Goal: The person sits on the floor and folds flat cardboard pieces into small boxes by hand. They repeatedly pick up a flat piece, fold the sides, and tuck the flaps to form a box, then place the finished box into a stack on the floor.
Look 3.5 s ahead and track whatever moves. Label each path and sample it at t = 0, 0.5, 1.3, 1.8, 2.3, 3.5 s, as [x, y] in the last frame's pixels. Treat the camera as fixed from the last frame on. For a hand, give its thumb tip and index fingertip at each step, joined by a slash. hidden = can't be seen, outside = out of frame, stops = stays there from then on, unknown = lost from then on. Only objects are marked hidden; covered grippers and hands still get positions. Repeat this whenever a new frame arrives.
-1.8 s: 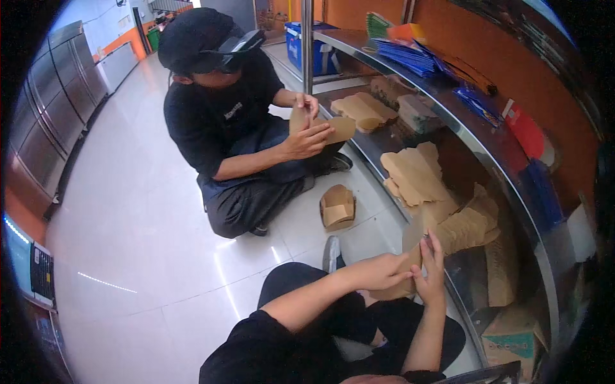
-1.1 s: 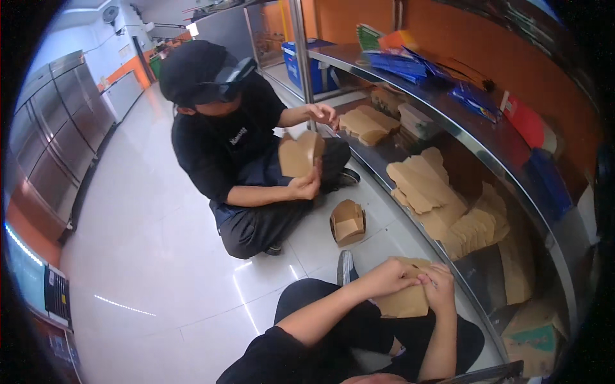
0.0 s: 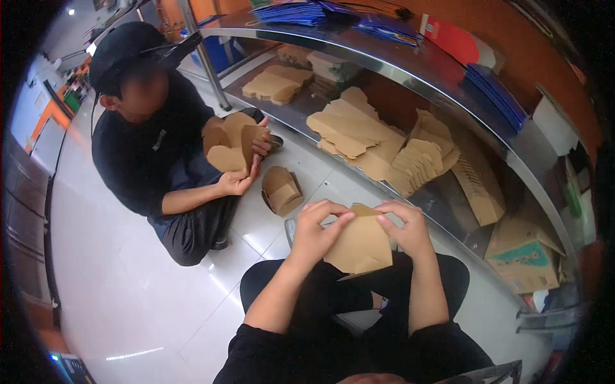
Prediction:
brown cardboard takeout box: [360, 244] [372, 240] [348, 239] [350, 234] [354, 239] [367, 239]
left hand: [352, 217]/[347, 213] [337, 206]/[337, 207] [344, 226]/[348, 212] [354, 242]/[363, 221] [349, 248]/[356, 224] [366, 250]/[372, 230]
right hand: [378, 215]/[376, 209] [398, 209]/[391, 200] [383, 228]/[374, 220] [389, 223]/[382, 215] [389, 224]/[383, 214] [395, 199]/[387, 183]

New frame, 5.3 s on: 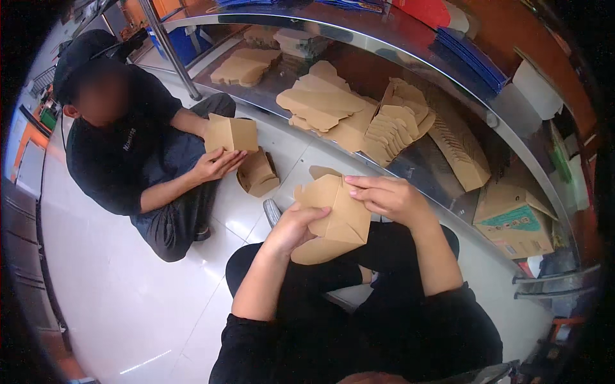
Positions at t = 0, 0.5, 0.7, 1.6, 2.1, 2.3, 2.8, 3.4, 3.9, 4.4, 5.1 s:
brown cardboard takeout box: [332, 218] [338, 213] [334, 208] [317, 184] [314, 173] [328, 171] [374, 188] [381, 206] [372, 217] [372, 210] [377, 205]
left hand: [327, 207]/[333, 194] [337, 231]/[344, 213] [338, 239]/[347, 214] [325, 256]/[336, 220] [325, 206]/[318, 196] [340, 200]/[334, 185] [367, 232]/[368, 223] [366, 232]/[359, 198] [379, 235]/[371, 226] [368, 236]/[365, 223] [373, 218]/[358, 196]
right hand: [366, 200]/[355, 192] [367, 212]/[343, 171] [374, 222]/[343, 166] [332, 226]/[340, 176] [353, 207]/[358, 168] [357, 202]/[360, 165] [396, 189]/[374, 185] [395, 207]/[390, 174] [378, 230]/[382, 199] [378, 230]/[374, 216] [402, 214]/[402, 204]

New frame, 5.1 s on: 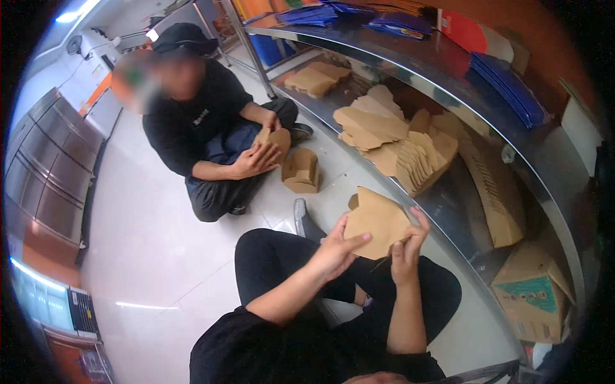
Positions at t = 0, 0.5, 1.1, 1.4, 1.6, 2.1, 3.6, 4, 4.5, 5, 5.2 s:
brown cardboard takeout box: [377, 225] [376, 219] [383, 222] [375, 229] [369, 228] [367, 225] [364, 232] [375, 226] [371, 222] stops
left hand: [368, 235]/[366, 213] [368, 231]/[370, 219] [376, 246]/[381, 231] [372, 245]/[377, 234] [363, 237]/[367, 229] [367, 241]/[369, 234] [362, 273]/[378, 236] [370, 247]/[377, 225] [361, 233]/[371, 217] [369, 252]/[374, 243] [366, 244]/[367, 235]
right hand: [396, 240]/[404, 232] [384, 244]/[391, 233] [398, 244]/[408, 242] [391, 244]/[401, 241] [387, 252]/[395, 240] [389, 240]/[397, 239] [394, 242]/[402, 223] [407, 237]/[414, 214] [391, 232]/[404, 215] [374, 246]/[379, 216] [371, 243]/[377, 215]

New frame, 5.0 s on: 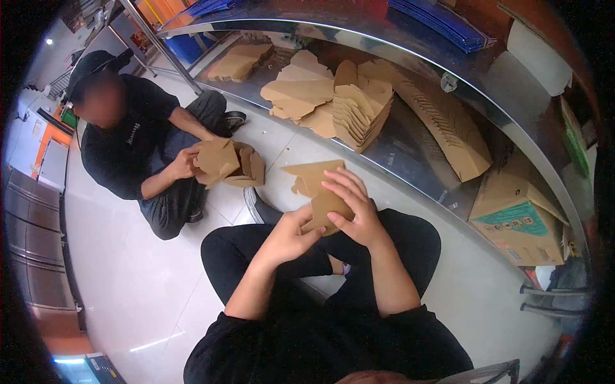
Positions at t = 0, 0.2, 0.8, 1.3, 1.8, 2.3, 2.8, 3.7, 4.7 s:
brown cardboard takeout box: [322, 195] [318, 194] [320, 221] [316, 214] [310, 232] [309, 229] [311, 223] [322, 219] [308, 212]
left hand: [326, 222]/[328, 211] [321, 215]/[320, 205] [314, 209]/[305, 200] [309, 208]/[308, 205] [293, 212]/[308, 210] [307, 216]/[310, 212] [311, 217]/[308, 210] [322, 215]/[318, 203] [296, 198]/[300, 198]
right hand: [329, 215]/[325, 183] [324, 212]/[323, 183] [338, 201]/[340, 197] [342, 203]/[330, 190] [333, 214]/[320, 202] [323, 223]/[318, 215] [321, 223]/[314, 200] [332, 208]/[329, 192] [319, 244]/[322, 187]

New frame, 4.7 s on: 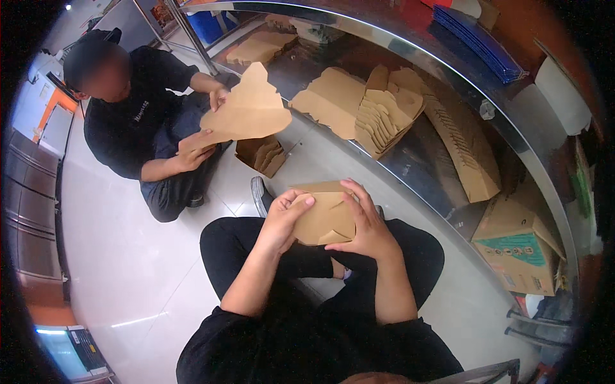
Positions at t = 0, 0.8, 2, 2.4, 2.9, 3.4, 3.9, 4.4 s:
brown cardboard takeout box: [323, 214] [319, 209] [349, 202] [370, 193] [440, 190] [436, 193] [376, 170] [345, 178]
tall stack of nested cardboard boxes: [387, 115] [387, 115] [387, 115] [387, 115] [387, 115] [332, 153] [334, 192] [339, 188]
left hand: [312, 198]/[315, 198] [290, 188]/[294, 190] [330, 258]/[287, 174] [319, 227]/[312, 153] [397, 155]/[350, 104] [325, 191]/[310, 135] [322, 214]/[325, 167] [325, 222]/[333, 175]
right hand: [329, 247]/[342, 191] [322, 239]/[341, 187] [363, 243]/[365, 188] [400, 224]/[379, 190] [462, 211]/[451, 175] [463, 215]/[448, 175] [371, 203]/[399, 163] [350, 209]/[367, 154]

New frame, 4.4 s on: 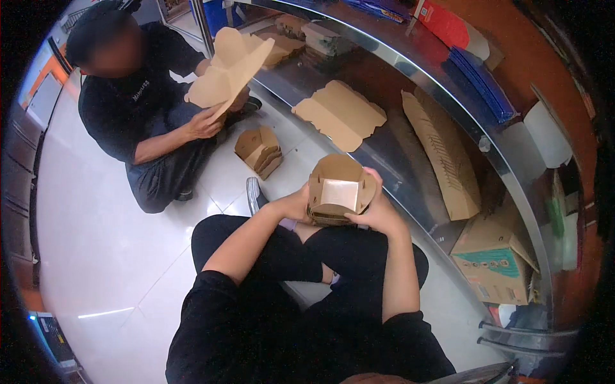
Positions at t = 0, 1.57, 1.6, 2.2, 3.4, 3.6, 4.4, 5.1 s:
brown cardboard takeout box: [341, 187] [324, 186] [323, 185] [321, 187] [352, 166] [343, 174] hidden hidden
tall stack of nested cardboard boxes: [338, 197] [324, 193] [323, 192] [322, 190] [342, 178] [336, 186] [339, 191] [341, 189]
short stack of nested cardboard boxes: [258, 153] [258, 153] [258, 153] [258, 153] [265, 149] [272, 156] [341, 163] [334, 152]
left hand: [314, 228]/[326, 184] [312, 194]/[309, 155] [310, 187]/[307, 152] [304, 181]/[311, 159] [274, 165]/[265, 146] [273, 164]/[270, 156] [300, 169]/[311, 168] [298, 157]/[308, 156]
right hand: [346, 218]/[367, 167] [335, 215]/[353, 171] [334, 213]/[352, 170] [339, 197]/[345, 166] [344, 202]/[376, 165] [339, 207]/[368, 168] [343, 204]/[352, 173] [360, 184]/[366, 169]

